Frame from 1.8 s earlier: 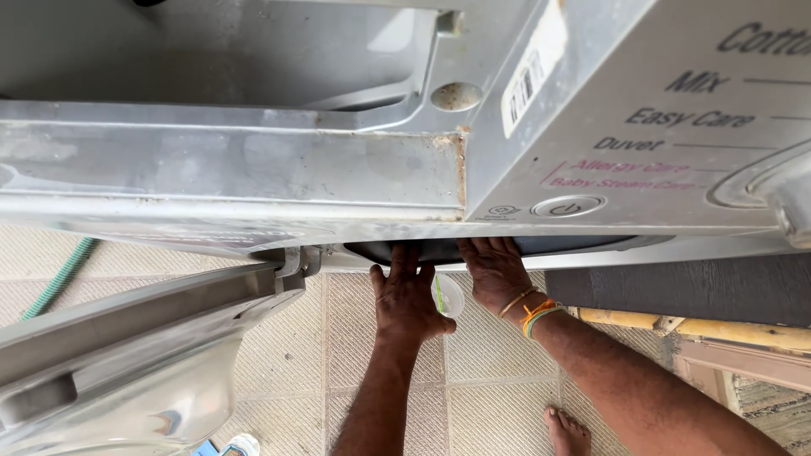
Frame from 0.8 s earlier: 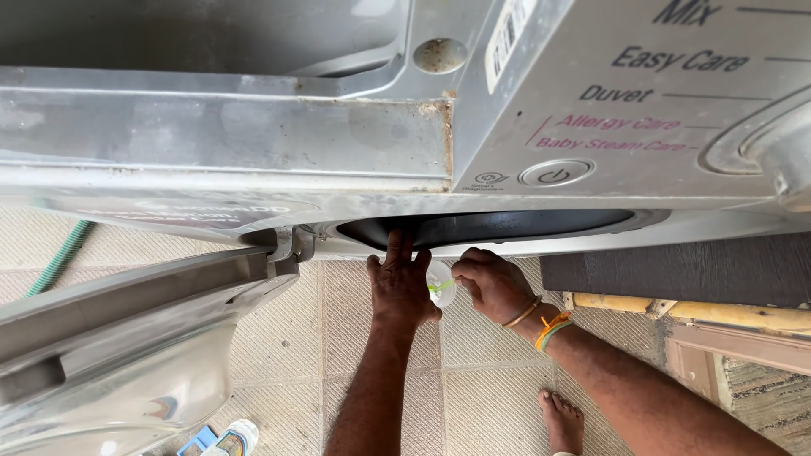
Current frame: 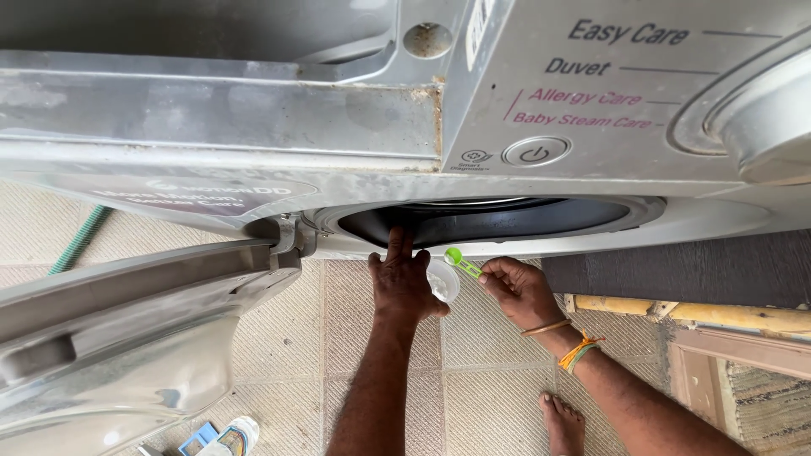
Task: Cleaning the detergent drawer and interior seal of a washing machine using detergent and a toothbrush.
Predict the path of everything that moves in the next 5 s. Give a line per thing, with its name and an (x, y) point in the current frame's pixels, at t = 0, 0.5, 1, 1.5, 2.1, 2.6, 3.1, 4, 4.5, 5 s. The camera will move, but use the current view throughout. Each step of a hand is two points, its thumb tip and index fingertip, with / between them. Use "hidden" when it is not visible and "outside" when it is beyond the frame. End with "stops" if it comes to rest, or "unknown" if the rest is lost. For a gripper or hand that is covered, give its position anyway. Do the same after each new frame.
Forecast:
translucent plastic tub of white powder: (442, 282) (444, 284) (442, 286) (443, 285) (443, 280) (432, 330) (460, 421) (445, 406) (440, 402) (428, 383)
small green measuring scoop: (461, 262) (409, 213) (409, 212) (462, 209) (477, 220) (448, 227) (407, 337) (397, 361) (394, 369) (382, 331)
left hand: (441, 318)/(425, 255) (442, 318)/(425, 257) (438, 319)/(422, 258) (439, 320)/(424, 257) (441, 318)/(426, 252) (455, 368)/(404, 300) outside/(435, 359) unknown
right hand: (481, 280)/(479, 277) (434, 227)/(432, 215) (438, 224)/(436, 216) (488, 223)/(484, 214) (496, 242)/(494, 241) (473, 246)/(469, 243) (459, 341)/(450, 328) (452, 179)/(460, 172) (438, 179)/(428, 166) (410, 197)/(404, 190)

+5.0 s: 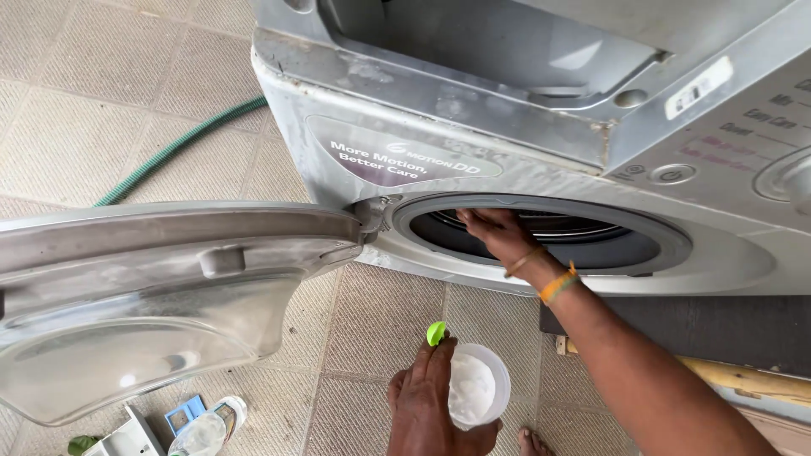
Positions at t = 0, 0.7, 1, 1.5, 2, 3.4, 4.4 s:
translucent plastic tub of white powder: (475, 386) (533, 366) (547, 367) (637, 357) hidden outside outside
small green measuring scoop: (437, 333) (495, 307) (504, 305) (567, 269) hidden outside outside
small clear cup of white powder: hidden hidden outside outside outside hidden (606, 390)
left hand: (492, 418)/(448, 331) (569, 423)/(514, 315) (589, 425)/(520, 315) (682, 428)/(596, 292) unknown
right hand: (467, 221)/(460, 213) (559, 349)/(538, 330) (583, 353)/(556, 327) outside outside unknown

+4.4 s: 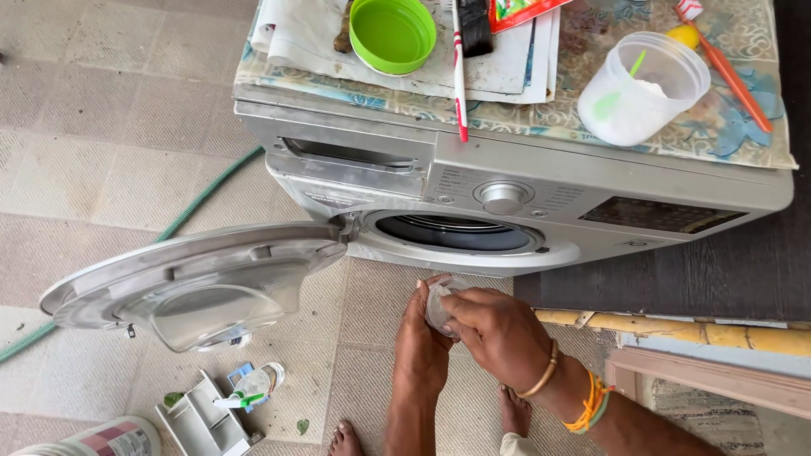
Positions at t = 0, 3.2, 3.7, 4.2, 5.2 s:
small clear cup of white powder: (442, 304) hidden (410, 326) (417, 346) (421, 354)
right hand: (452, 321)/(448, 307) (456, 241)/(449, 229) (461, 246)/(458, 225) (440, 250)/(439, 225) (422, 240)/(428, 235)

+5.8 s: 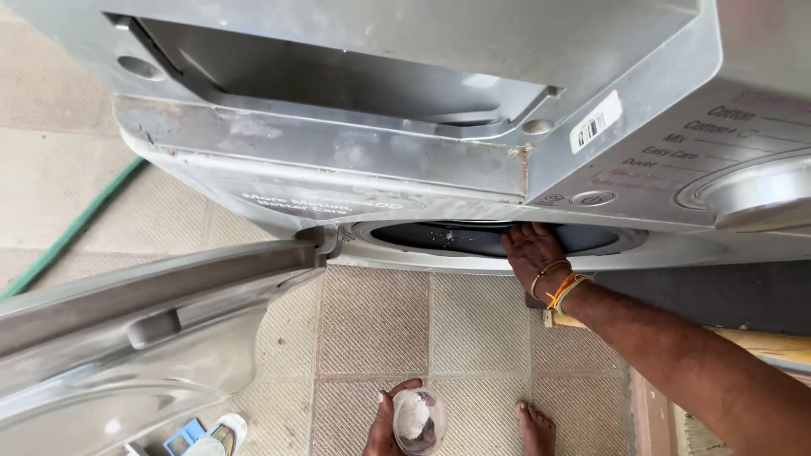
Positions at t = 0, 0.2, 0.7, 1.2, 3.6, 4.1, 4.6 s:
small clear cup of white powder: (417, 419) (437, 400) (453, 339) (461, 344) hidden hidden (448, 263)
left hand: (379, 391)/(418, 383) (395, 374)/(437, 366) (419, 322)/(449, 309) (438, 330)/(461, 312) unknown
right hand: (518, 253)/(513, 237) (517, 271)/(518, 238) (475, 354)/(461, 335) (474, 353)/(476, 357) (460, 257)/(461, 256) (534, 222)/(541, 212) (491, 296)/(459, 268)

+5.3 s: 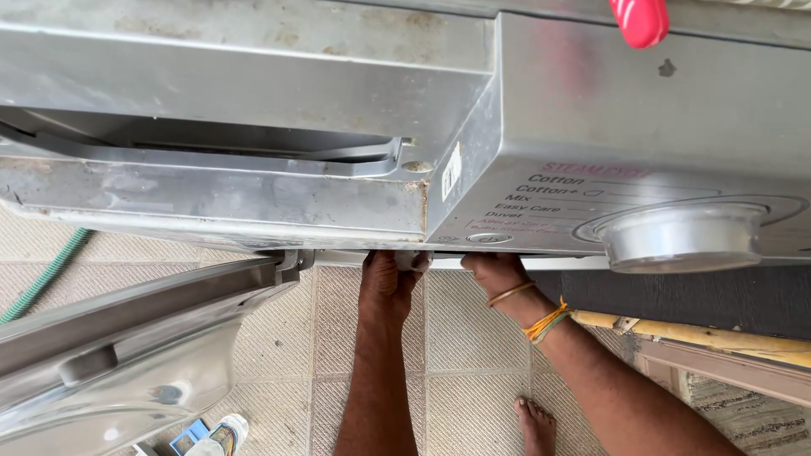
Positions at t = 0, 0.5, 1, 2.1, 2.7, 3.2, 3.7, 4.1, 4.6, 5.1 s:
small clear cup of white powder: (412, 260) (373, 274) (340, 295) (366, 290) (360, 286) (370, 303) outside hidden hidden hidden
left hand: (394, 229)/(405, 230) (346, 257)/(363, 252) (313, 278)/(336, 274) (339, 270)/(368, 269) (333, 266)/(366, 262) (339, 275)/(379, 266) outside/(357, 270) unknown
right hand: (461, 261)/(459, 254) (405, 268)/(412, 258) (444, 273)/(433, 234) (425, 230)/(428, 232) (400, 237)/(400, 225) (402, 286)/(399, 283) (450, 347)/(431, 340) unknown

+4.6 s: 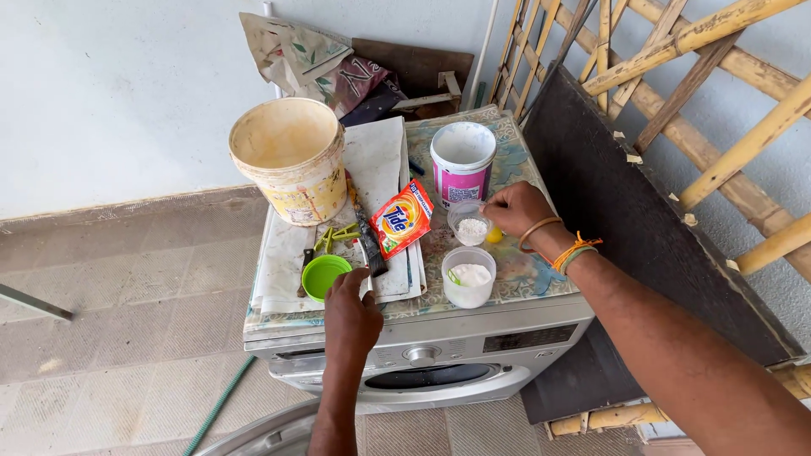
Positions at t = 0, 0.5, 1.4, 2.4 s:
small clear cup of white powder: (470, 224) (462, 238) (463, 247) (463, 247)
left hand: (370, 297)/(365, 272) (366, 306)/(359, 285) (392, 321)/(379, 295) outside/(337, 452)
right hand: (480, 211)/(487, 214) (473, 226)/(485, 232) (467, 213)/(482, 219) (330, 424)/(326, 426)

